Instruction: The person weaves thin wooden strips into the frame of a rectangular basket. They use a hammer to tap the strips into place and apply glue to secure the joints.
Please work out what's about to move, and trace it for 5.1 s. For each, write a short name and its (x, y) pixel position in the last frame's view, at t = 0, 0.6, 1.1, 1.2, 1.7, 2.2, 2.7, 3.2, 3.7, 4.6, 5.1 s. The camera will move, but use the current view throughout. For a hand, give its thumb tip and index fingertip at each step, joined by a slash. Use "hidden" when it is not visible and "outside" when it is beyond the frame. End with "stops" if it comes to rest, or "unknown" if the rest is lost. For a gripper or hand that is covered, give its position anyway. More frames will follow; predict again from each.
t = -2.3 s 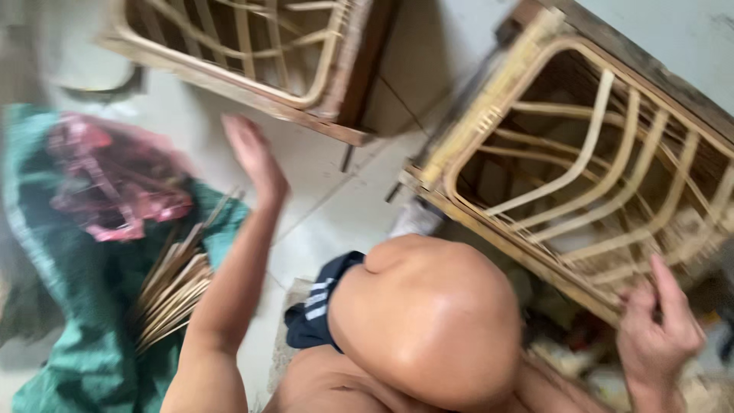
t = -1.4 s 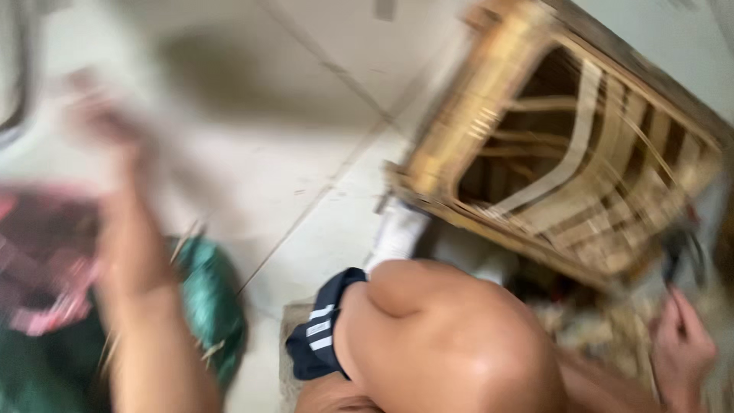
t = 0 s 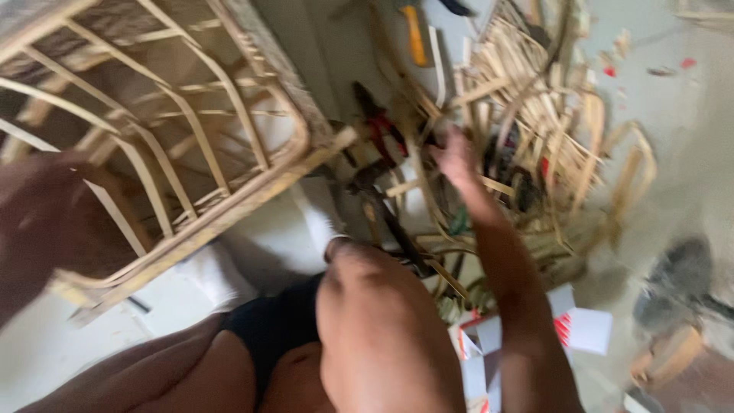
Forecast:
bent rattan hoop: hidden (203, 155) (199, 182) (210, 181) (220, 201) (203, 226) (171, 177) (228, 134) (6, 342) (81, 361) (81, 361)
black-bladed knife: (445, 135) (490, 183) (344, 192) (347, 189) (338, 213) (339, 214) (354, 200) (412, 117) (426, 130) stops
short thin bamboo sliver: hidden hidden hidden hidden hidden hidden hidden hidden hidden (94, 266) (112, 255)
left hand: (223, 192)/(231, 163) (155, 180)/(155, 150) (171, 210)/(160, 168) (181, 210)/(178, 170) (171, 215)/(181, 169) (159, 225)/(160, 182) (160, 183)/(156, 157) (114, 174)/(123, 137) outside (111, 279)/(79, 260) (136, 283)/(105, 278)
right hand: (433, 151)/(442, 138) (457, 153)/(442, 169) (223, 187)/(207, 155) (227, 187)/(216, 165) (234, 189)/(218, 171) (250, 184)/(238, 188) (287, 190)/(271, 166) (310, 136)/(304, 121) (96, 212)/(81, 204) (109, 265)/(85, 264) (128, 251)/(114, 254)

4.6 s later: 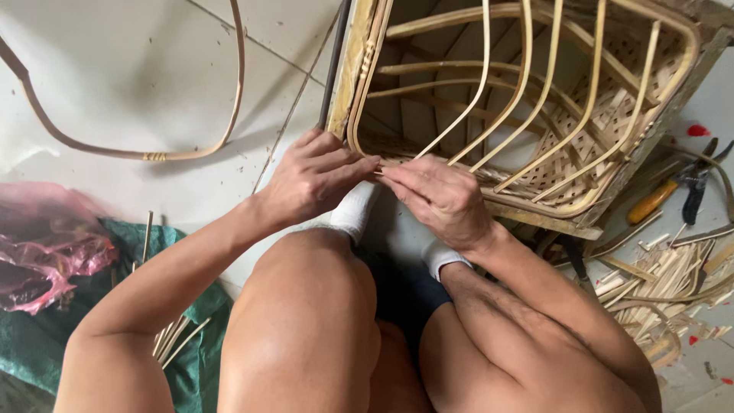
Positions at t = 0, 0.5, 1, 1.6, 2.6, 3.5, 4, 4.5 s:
green-handled scissors: (600, 363) (600, 363) (600, 363) (600, 363) (600, 363) (600, 363) (549, 336) (520, 321)
short thin bamboo sliver: (378, 170) (387, 169) (384, 168) (399, 172) (488, 184) (568, 235) (559, 230) (551, 228)
left hand: (359, 180)/(376, 157) (352, 189)/(354, 173) (361, 194)/(372, 182) (354, 186)/(388, 170) (450, 189)/(483, 181) (570, 227)/(570, 226) (552, 226)/(552, 224) (551, 228)/(550, 224)
right hand: (392, 183)/(391, 171) (394, 175)/(398, 176) (391, 176)/(395, 170) (416, 179)/(414, 170) (497, 200)/(511, 188) (578, 241)/(573, 235) (527, 279)/(523, 272) (496, 315)/(503, 315)

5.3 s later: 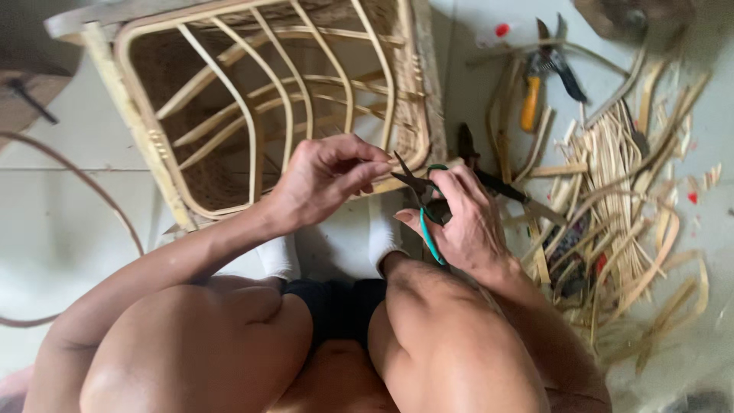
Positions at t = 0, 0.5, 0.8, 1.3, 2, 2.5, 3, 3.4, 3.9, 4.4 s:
green-handled scissors: (422, 201) (497, 178) (504, 158) stops
short thin bamboo sliver: (388, 170) (340, 159) (266, 154) (221, 197) (227, 204) (231, 205) (236, 202) (236, 203) (236, 202) (223, 200)
left hand: (380, 171)/(387, 166) (326, 147)/(336, 147) (240, 143)/(247, 144) (202, 210)/(193, 200) (237, 237)/(226, 221) (230, 244)/(235, 212) (230, 235)/(231, 204) (228, 233)/(230, 201) (232, 234)/(234, 204) (205, 239)/(168, 223)
right hand: (399, 215)/(429, 179) (487, 165)/(503, 166) (501, 135)/(508, 126) (242, 202)/(232, 196) (236, 212)/(227, 205) (242, 207)/(231, 203) (251, 205)/(237, 197) (247, 205)/(240, 198) (244, 196)/(248, 195) (236, 199)/(236, 195)

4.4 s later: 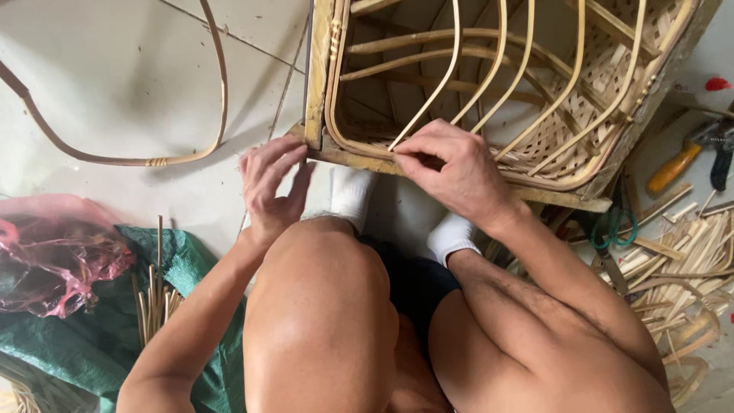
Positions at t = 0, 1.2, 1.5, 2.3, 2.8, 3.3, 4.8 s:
woven basket in pale wooden mould: (499, 75) (499, 75) (499, 75) (499, 75) (499, 75) (499, 75) (488, 55)
glue bottle with red nozzle: (710, 85) (694, 106) outside (409, 174) (397, 174) (416, 174) (434, 171)
left hand: (318, 167)/(304, 139) (343, 167)/(266, 115) (349, 164)/(269, 102) (356, 158)/(296, 94) (355, 156)/(293, 91) (358, 159)/(292, 89) (340, 148)/(299, 96)
right hand: (400, 157)/(399, 151) (672, 94)/(690, 93) outside (415, 185)/(412, 158) (404, 181)/(408, 157) (422, 183)/(423, 159) (437, 184)/(442, 152)

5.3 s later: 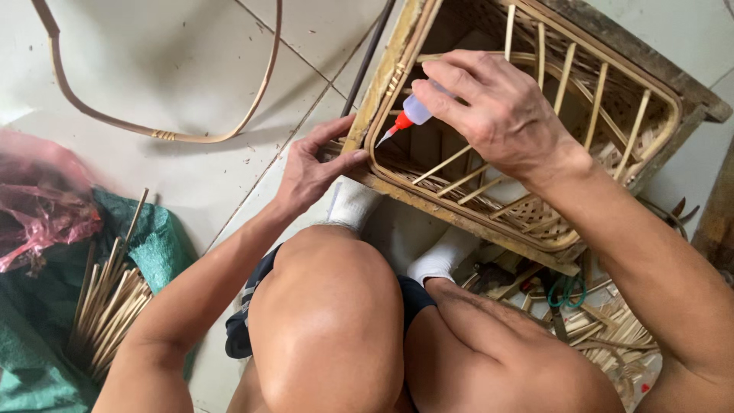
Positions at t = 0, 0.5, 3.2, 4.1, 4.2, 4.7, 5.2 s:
woven basket in pale wooden mould: (522, 120) (522, 117) (513, 105) stops
glue bottle with red nozzle: (416, 109) (398, 97) outside (558, 18) (570, 31) (628, 61) (652, 83)
right hand: (445, 103)/(424, 82) (419, 90)/(402, 64) outside (552, 43)/(579, 3) (566, 49)/(593, 15) (619, 82)/(651, 53) (645, 98)/(675, 77)

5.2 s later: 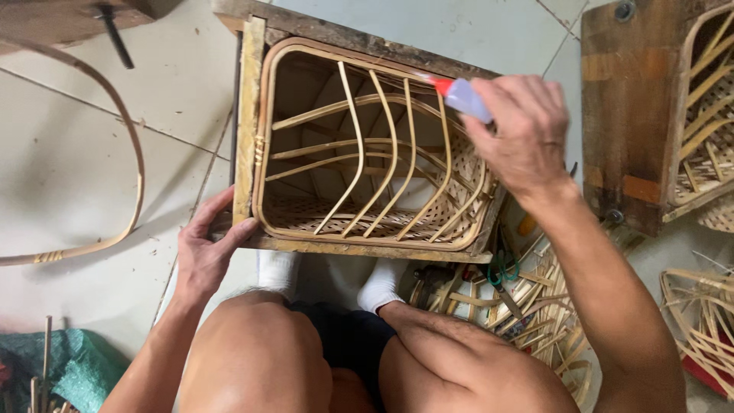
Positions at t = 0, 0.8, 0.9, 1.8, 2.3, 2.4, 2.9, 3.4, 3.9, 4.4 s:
glue bottle with red nozzle: (464, 98) (529, 118) (524, 118) (565, 157) (559, 150) (557, 153) (521, 179) (522, 203) (509, 221) (499, 242)
right hand: (466, 110)/(477, 90) (526, 134)/(545, 113) (522, 130)/(539, 111) (551, 168)/(577, 147) (555, 159)/(574, 142) (547, 165)/(570, 149) (529, 183)/(517, 185) (533, 207)/(520, 210) (517, 229)/(506, 231) (505, 246)/(496, 251)

